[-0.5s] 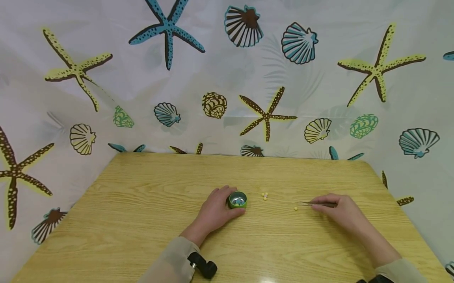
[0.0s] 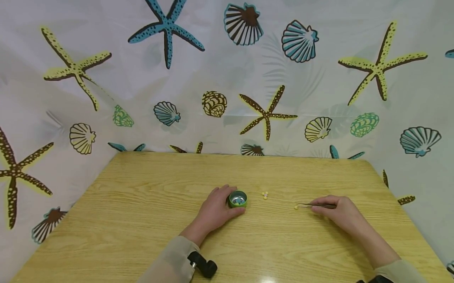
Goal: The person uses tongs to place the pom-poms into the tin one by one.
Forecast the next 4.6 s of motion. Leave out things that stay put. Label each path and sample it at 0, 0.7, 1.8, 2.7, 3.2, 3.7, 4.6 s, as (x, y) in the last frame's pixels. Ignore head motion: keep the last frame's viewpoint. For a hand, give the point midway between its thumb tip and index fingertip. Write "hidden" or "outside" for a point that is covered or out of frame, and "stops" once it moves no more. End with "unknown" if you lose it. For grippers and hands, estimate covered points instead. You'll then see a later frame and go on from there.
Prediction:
metal tweezers: (317, 205) (317, 205) (292, 190) (266, 190) (261, 193) (261, 193) (283, 186)
yellow pom-pom: (296, 208) (296, 207) (271, 191) (247, 191) (242, 194) hidden hidden
right hand: (290, 199) (290, 200) (268, 186) (247, 186) (242, 189) (242, 188) (261, 182)

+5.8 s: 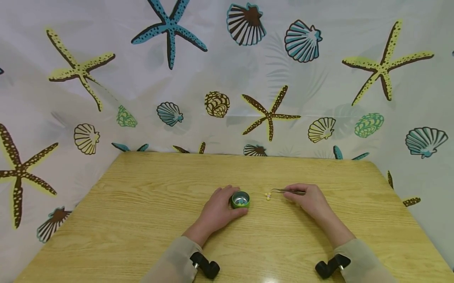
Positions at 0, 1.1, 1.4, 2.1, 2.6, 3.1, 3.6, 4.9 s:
metal tweezers: (289, 191) (287, 192) (288, 190) (282, 187) (270, 192) (264, 194) (264, 195) (282, 189)
yellow pom-pom: (269, 193) (270, 193) (270, 191) (263, 187) (251, 192) (245, 196) hidden hidden
right hand: (266, 186) (265, 188) (266, 187) (260, 183) (250, 187) (245, 190) (244, 190) (260, 184)

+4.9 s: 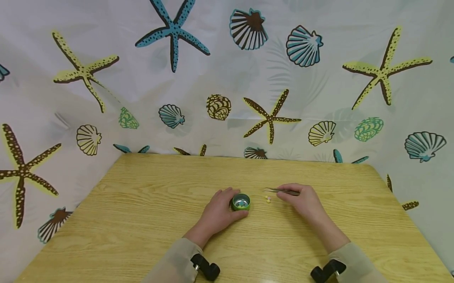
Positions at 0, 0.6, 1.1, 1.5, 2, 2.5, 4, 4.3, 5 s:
metal tweezers: (282, 191) (284, 194) (284, 195) (283, 195) (283, 195) (283, 191) (264, 198) (264, 198) (278, 190)
yellow pom-pom: (266, 197) (266, 197) (266, 197) (267, 196) (267, 196) (265, 190) (245, 199) hidden hidden
right hand: (260, 186) (263, 190) (263, 191) (262, 191) (262, 191) (262, 186) (244, 193) (244, 193) (256, 185)

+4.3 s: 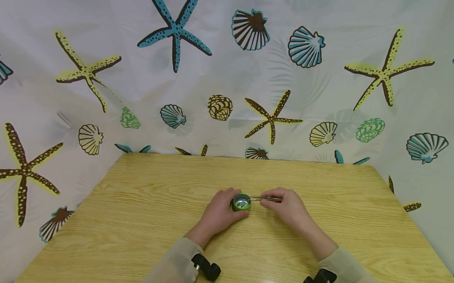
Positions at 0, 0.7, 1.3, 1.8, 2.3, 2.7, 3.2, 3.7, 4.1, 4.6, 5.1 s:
metal tweezers: (265, 199) (279, 191) (287, 192) (288, 193) (287, 195) (287, 195) (288, 196) (289, 194) (288, 191) (283, 190) (272, 195)
pale pink pom-pom: (270, 198) (270, 198) (270, 198) (270, 198) (270, 198) (270, 196) (271, 196) (272, 194) (270, 190) (264, 189) (253, 194)
right hand: (245, 194) (257, 186) (265, 186) (266, 189) (265, 191) (266, 191) (267, 192) (267, 189) (267, 186) (260, 185) (251, 190)

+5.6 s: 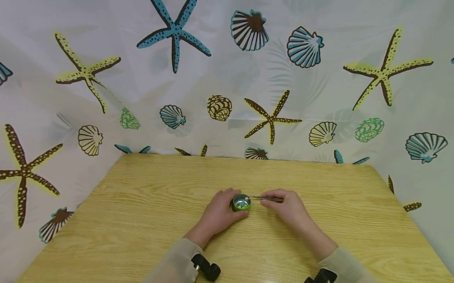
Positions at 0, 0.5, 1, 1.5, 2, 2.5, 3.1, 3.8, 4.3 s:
metal tweezers: (265, 198) (265, 199) (274, 193) (285, 192) (289, 194) (289, 196) (289, 197) (289, 197) (285, 193)
right hand: (246, 192) (244, 194) (253, 189) (262, 187) (266, 189) (267, 191) (267, 193) (267, 193) (263, 188)

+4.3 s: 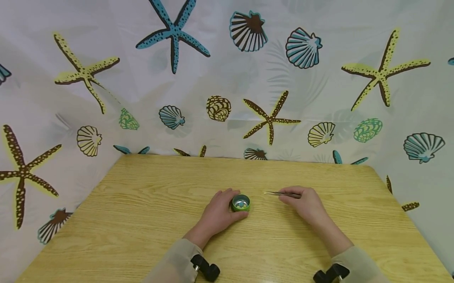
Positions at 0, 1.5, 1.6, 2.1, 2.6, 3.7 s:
metal tweezers: (284, 193) (264, 199) (264, 199) (270, 195) (283, 189) (292, 189)
yellow pom-pom: (265, 193) (245, 202) hidden hidden hidden hidden
right hand: (262, 189) (244, 194) (244, 194) (250, 190) (262, 184) (271, 185)

